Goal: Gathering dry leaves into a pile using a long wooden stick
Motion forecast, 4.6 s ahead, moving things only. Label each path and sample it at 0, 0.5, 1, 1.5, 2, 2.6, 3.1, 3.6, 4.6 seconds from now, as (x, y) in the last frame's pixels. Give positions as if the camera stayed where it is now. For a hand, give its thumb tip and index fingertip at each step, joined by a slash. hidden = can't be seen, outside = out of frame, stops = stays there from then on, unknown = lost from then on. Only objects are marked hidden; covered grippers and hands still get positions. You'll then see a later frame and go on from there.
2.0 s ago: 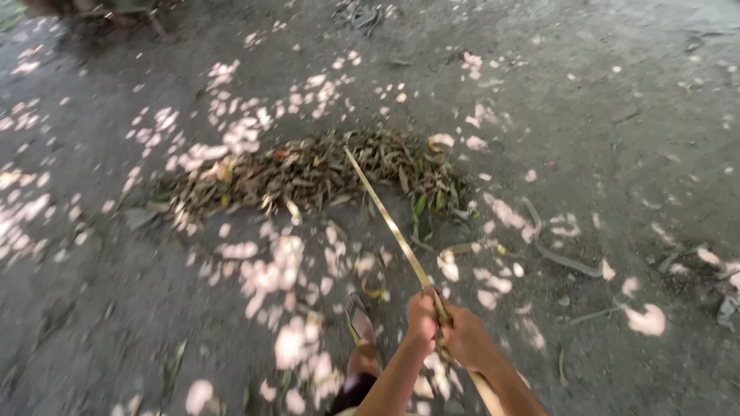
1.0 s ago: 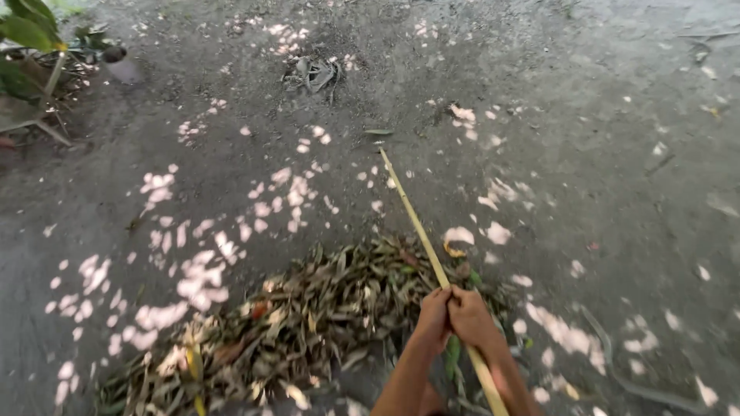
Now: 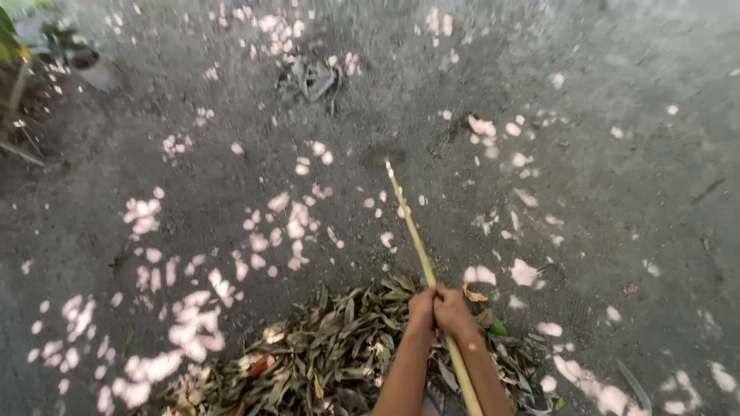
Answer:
long wooden stick rake: (425, 266) (416, 390) outside outside outside outside outside outside outside
pile of dry leaves: (335, 352) (335, 352) (335, 352) (313, 378) (324, 368) stops
single narrow green leaf: (384, 156) (392, 220) hidden hidden hidden hidden hidden hidden hidden
left hand: (435, 285)/(429, 293) (431, 399)/(437, 408) outside outside outside outside outside outside outside
right hand: (432, 289)/(425, 281) outside/(407, 415) outside outside outside outside outside outside outside

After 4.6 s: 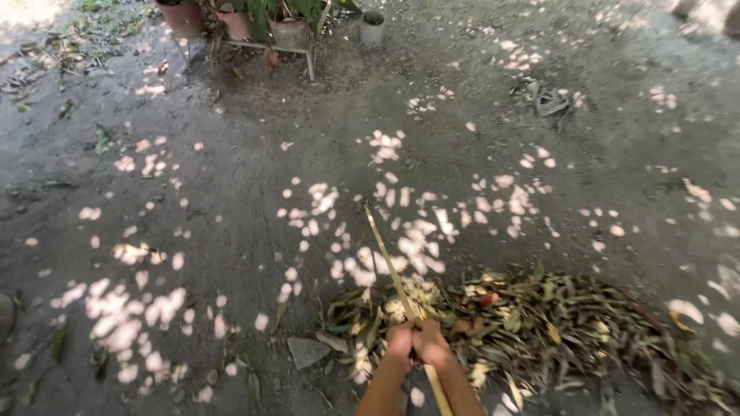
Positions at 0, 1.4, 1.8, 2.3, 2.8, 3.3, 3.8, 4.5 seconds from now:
long wooden stick rake: (406, 303) outside outside outside outside outside outside outside
pile of dry leaves: (526, 327) (560, 345) (561, 364) (550, 356) (550, 356) (543, 352) (557, 368) (553, 373)
left hand: (415, 324)/(421, 328) outside outside outside outside outside outside outside
right hand: (414, 335)/(409, 338) outside outside outside outside outside outside outside

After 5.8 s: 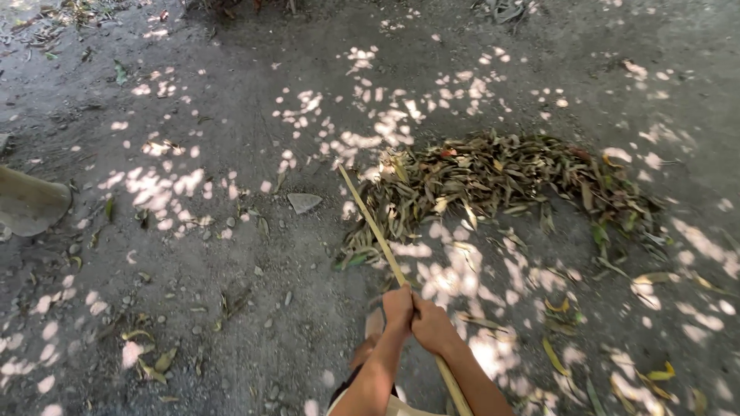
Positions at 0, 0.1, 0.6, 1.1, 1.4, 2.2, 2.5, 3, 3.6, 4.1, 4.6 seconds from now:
long wooden stick rake: (395, 268) (388, 253) (373, 206) (409, 247) (436, 295) (437, 259) (440, 207) (443, 188) (484, 236) (524, 291) (525, 226)
pile of dry leaves: (491, 179) (491, 179) (491, 179) (498, 179) (502, 179) (491, 180) (491, 180) (491, 180) (496, 187) (499, 199) (490, 186)
left hand: (409, 284)/(410, 300) (400, 268)/(397, 278) (382, 222)/(389, 237) (419, 261)/(423, 273) (447, 312)/(451, 325) (443, 271)/(448, 284) (452, 218)/(453, 228) (456, 203)/(458, 209) (489, 247)/(490, 264) (528, 302)/(536, 314) (545, 263)/(545, 250)
right hand: (414, 315)/(403, 291) (405, 293)/(395, 270) (382, 229)/(378, 220) (426, 282)/(417, 261) (457, 344)/(444, 320) (456, 297)/(449, 301) (455, 235)/(448, 238) (464, 208)/(458, 208) (511, 254)/(506, 266) (560, 325)/(559, 336) (547, 263)/(551, 274)

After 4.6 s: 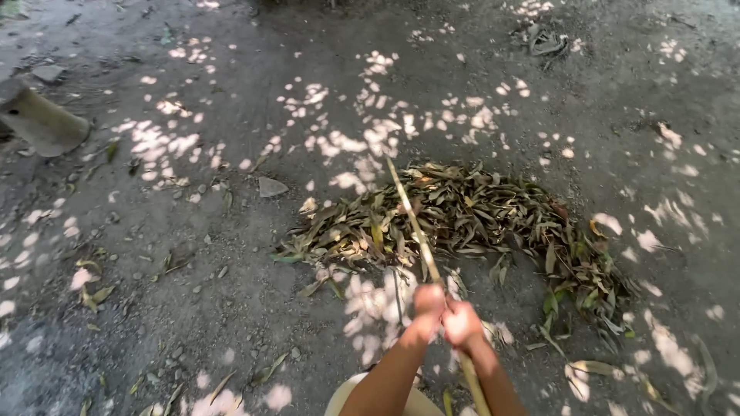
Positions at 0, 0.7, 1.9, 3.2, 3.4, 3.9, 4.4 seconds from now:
long wooden stick rake: (430, 262) (453, 216) (459, 342) (503, 221) (504, 223) (510, 274) (513, 344)
pile of dry leaves: (457, 216) (457, 216) (447, 241) (464, 206) (464, 206) (466, 223) (465, 252)
left hand: (433, 305)/(440, 292) (467, 229)/(463, 243) (468, 363)/(463, 374) (507, 236)/(506, 251) (513, 237)/(506, 252) (515, 294)/(513, 309) (521, 360)/(515, 373)
right hand: (440, 306)/(441, 318) (461, 242)/(458, 237) (472, 408)/(457, 384) (514, 249)/(508, 244) (515, 253)/(507, 249) (525, 317)/(507, 308) (527, 404)/(513, 398)

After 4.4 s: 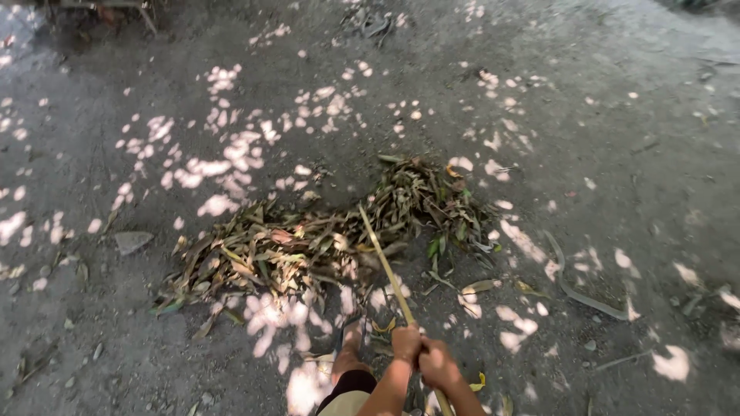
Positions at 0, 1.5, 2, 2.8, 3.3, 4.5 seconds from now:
long wooden stick rake: (404, 305) (417, 190) (420, 230) (438, 305) (446, 242) (461, 267)
pile of dry leaves: (335, 239) (341, 196) (337, 208) (344, 239) (348, 222) (352, 223)
left hand: (416, 315)/(417, 328) (424, 205)/(429, 217) (428, 247)/(432, 260) (444, 325)/(447, 337) (451, 258)/(454, 271) (464, 294)/(467, 301)
right hand: (423, 353)/(412, 353) (424, 210)/(423, 206) (432, 265)/(423, 265) (452, 357)/(438, 341) (453, 277)/(450, 265) (465, 299)/(461, 304)

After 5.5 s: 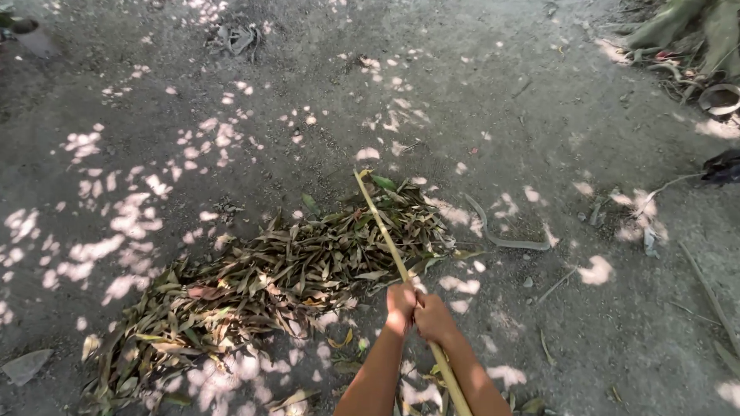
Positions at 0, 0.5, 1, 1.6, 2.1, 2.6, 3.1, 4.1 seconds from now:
long wooden stick rake: (400, 266) (410, 250) (424, 312) (440, 370) (451, 285) (447, 280) (451, 344) (394, 353)
pile of dry leaves: (272, 283) (272, 283) (269, 280) (264, 303) (276, 283) (276, 283) (272, 288) (241, 342)
left hand: (413, 282)/(418, 294) (428, 264)/(425, 273) (437, 335)/(437, 344) (454, 390)/(456, 405) (462, 303)/(458, 310) (460, 298)/(453, 306) (460, 373)/(461, 379) (409, 370)/(413, 388)
right hand: (418, 313)/(407, 313) (426, 292)/(417, 286) (444, 370)/(425, 358) outside/(446, 407) (465, 338)/(451, 319) (458, 326)/(446, 315) (467, 414)/(454, 414) outside/(395, 404)

